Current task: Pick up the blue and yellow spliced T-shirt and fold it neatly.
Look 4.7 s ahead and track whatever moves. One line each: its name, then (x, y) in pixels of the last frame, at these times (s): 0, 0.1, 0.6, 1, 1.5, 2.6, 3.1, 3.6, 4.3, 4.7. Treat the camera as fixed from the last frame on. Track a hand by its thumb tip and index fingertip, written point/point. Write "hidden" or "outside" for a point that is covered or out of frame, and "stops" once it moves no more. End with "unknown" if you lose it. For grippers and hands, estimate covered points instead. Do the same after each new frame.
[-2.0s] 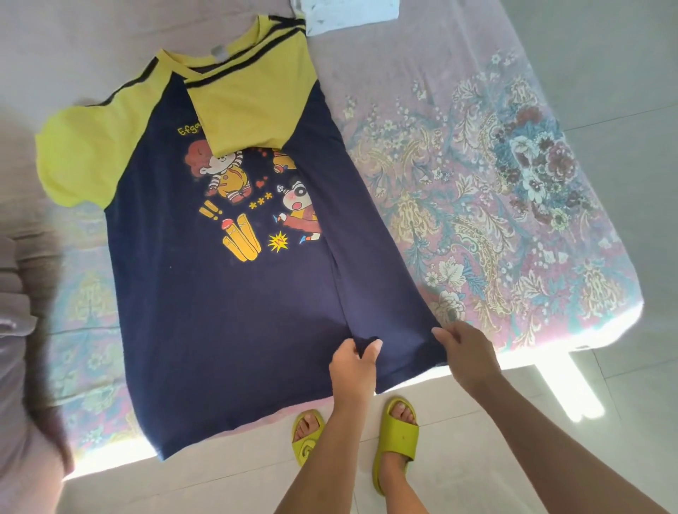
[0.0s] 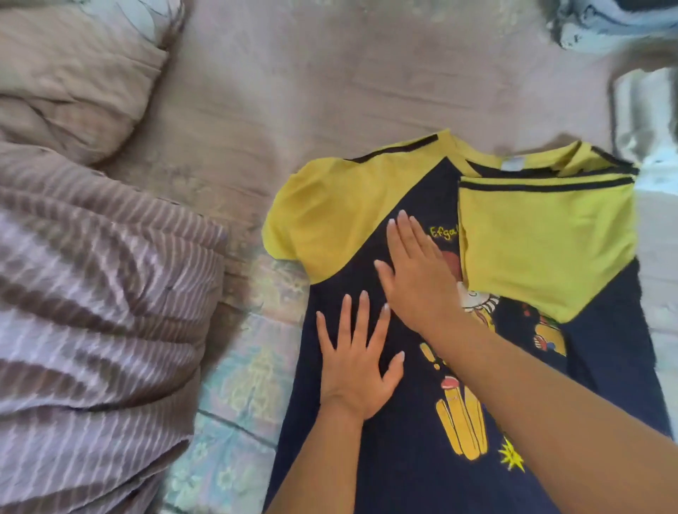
navy and yellow T-shirt: (477, 366) (480, 354) (464, 315) (511, 341) (513, 347) (522, 340) (517, 353) (516, 402) (513, 431) (525, 449)
left hand: (394, 353)/(379, 307) (396, 365)/(382, 323) (386, 352)/(376, 317) (463, 388)/(479, 361) (492, 275)/(434, 245) (490, 262)/(486, 238) (473, 364)/(447, 315) outside outside outside
right hand: (380, 258)/(397, 215) (323, 237)/(346, 185) (328, 189)/(315, 173) (518, 236)/(521, 221) (460, 227)/(456, 212) (529, 144)/(530, 150) (517, 229)/(538, 191) (444, 373)/(442, 376) outside outside

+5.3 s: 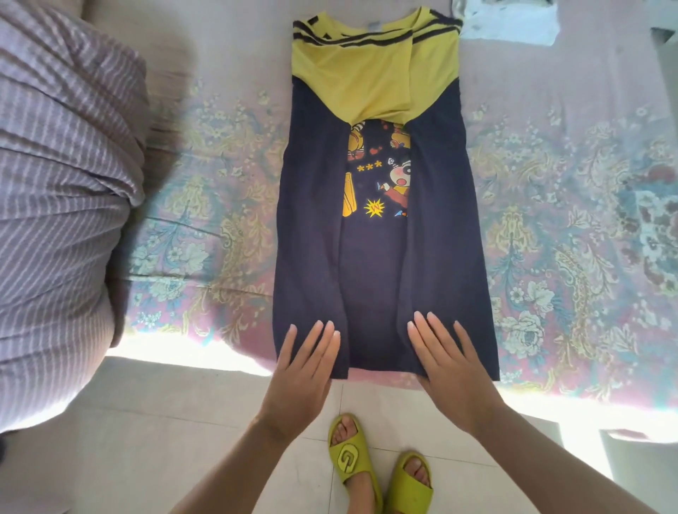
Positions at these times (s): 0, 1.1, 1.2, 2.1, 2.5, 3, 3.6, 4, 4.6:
navy and yellow T-shirt: (378, 196) (400, 286) (396, 259) (384, 180) (385, 184) (383, 178) (383, 179) (378, 185) (389, 177)
left hand: (321, 370)/(330, 336) (325, 451)/(319, 459) (319, 358)/(310, 364) (284, 136)/(287, 129) (284, 111)/(287, 115) (357, 151)/(349, 124) (360, 203)/(355, 163) (304, 288)/(329, 251) (290, 151)/(295, 156)
right hand: (415, 374)/(420, 335) (543, 467)/(539, 477) (521, 374)/(510, 377) (486, 125)/(487, 131) (459, 104)/(464, 118) (404, 136)/(406, 112) (405, 169)/(407, 142) (492, 266)/(450, 234) (485, 135)/(480, 152)

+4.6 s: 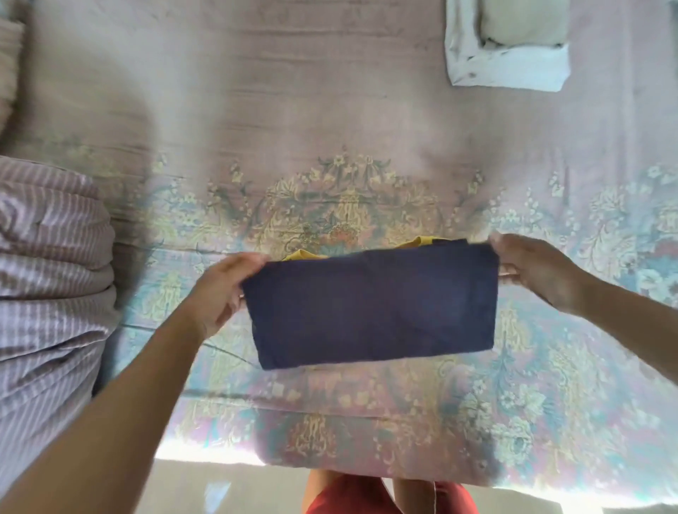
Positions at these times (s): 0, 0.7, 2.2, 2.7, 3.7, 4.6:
navy and yellow T-shirt: (373, 302) (365, 304) (415, 298) (426, 297) (432, 256) (434, 255)
left hand: (267, 272)/(272, 278) (272, 304)/(258, 305) (413, 297)/(371, 236) (433, 340)/(420, 301) (382, 260)/(376, 243) (376, 282)/(376, 288)
right hand: (477, 252)/(471, 268) (458, 275)/(478, 265) (449, 295)/(423, 291) (468, 293)/(462, 288) (456, 202)/(469, 191) (454, 312)/(456, 312)

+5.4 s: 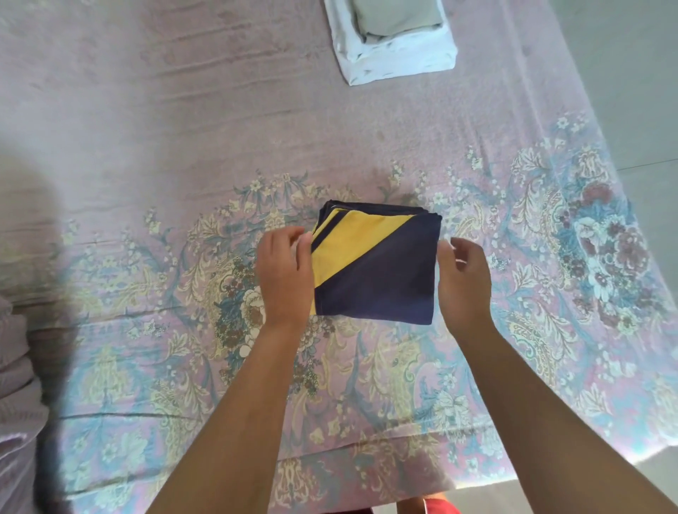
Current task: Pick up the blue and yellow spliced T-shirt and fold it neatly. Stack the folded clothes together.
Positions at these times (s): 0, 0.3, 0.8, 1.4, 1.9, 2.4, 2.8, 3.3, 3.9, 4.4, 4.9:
navy and yellow T-shirt: (374, 263) (373, 261) (372, 254) (370, 255) (377, 251) (371, 251) (492, 229) (557, 304) (556, 313) stops
left hand: (310, 231)/(307, 233) (320, 206)/(311, 213) (325, 190)/(310, 193) (390, 245)/(383, 213) (372, 243)/(374, 203) (335, 308)/(363, 259) (472, 280)/(495, 254) (550, 364)/(564, 294) outside unknown
right hand: (440, 237)/(442, 236) (436, 216)/(442, 225) (422, 205)/(425, 211) (425, 213)/(434, 206) (385, 249)/(404, 226) (394, 293)/(395, 239) (561, 266)/(540, 235) (583, 360)/(600, 302) outside unknown

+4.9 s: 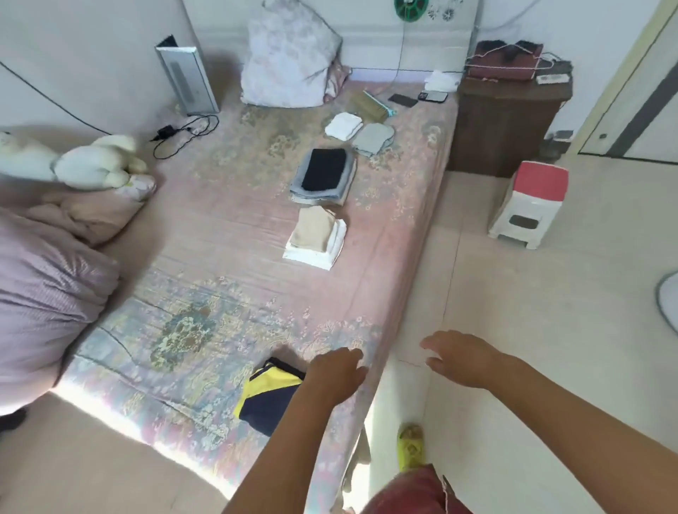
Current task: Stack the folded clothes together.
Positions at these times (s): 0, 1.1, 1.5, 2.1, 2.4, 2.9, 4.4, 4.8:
navy and yellow T-shirt: (270, 396) (270, 396) (270, 396) (270, 396) (270, 396) (277, 398) (302, 319) (296, 323)
beige and white folded clothes stack: (315, 236) (315, 236) (316, 237) (312, 255) (303, 315) (302, 324) (324, 343) (321, 347)
left hand: (365, 363)/(358, 352) (326, 213)/(314, 220) (309, 233)/(298, 261) (304, 263)/(295, 279) (298, 325)/(290, 343) (310, 369)/(276, 384) (298, 323)/(284, 363) (300, 331)/(287, 344)
right hand: (424, 352)/(417, 336) (342, 193)/(329, 193) (308, 225)/(317, 222) (308, 253)/(311, 253) (301, 309)/(304, 305) (312, 330)/(292, 331) (300, 313)/(304, 312) (298, 320)/(301, 315)

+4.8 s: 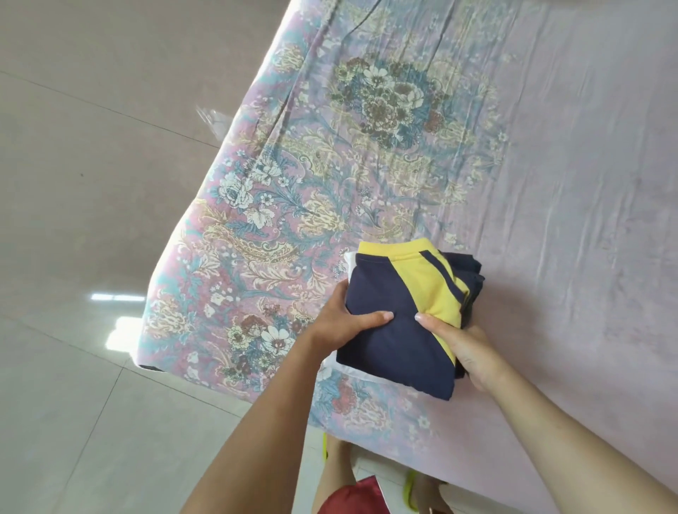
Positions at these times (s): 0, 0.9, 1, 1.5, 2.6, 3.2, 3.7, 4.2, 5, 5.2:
navy and yellow T-shirt: (406, 313) (298, 283) (298, 283) (298, 283) hidden hidden hidden hidden hidden hidden
beige and white folded clothes stack: (355, 369) (229, 314) (229, 314) (229, 314) hidden hidden hidden hidden hidden hidden
left hand: (390, 318)/(369, 288) (312, 301)/(313, 255) (360, 335)/(362, 273) outside outside outside outside outside outside outside
right hand: (413, 316)/(426, 313) (398, 317)/(402, 279) (468, 367)/(464, 317) outside outside outside outside outside outside outside

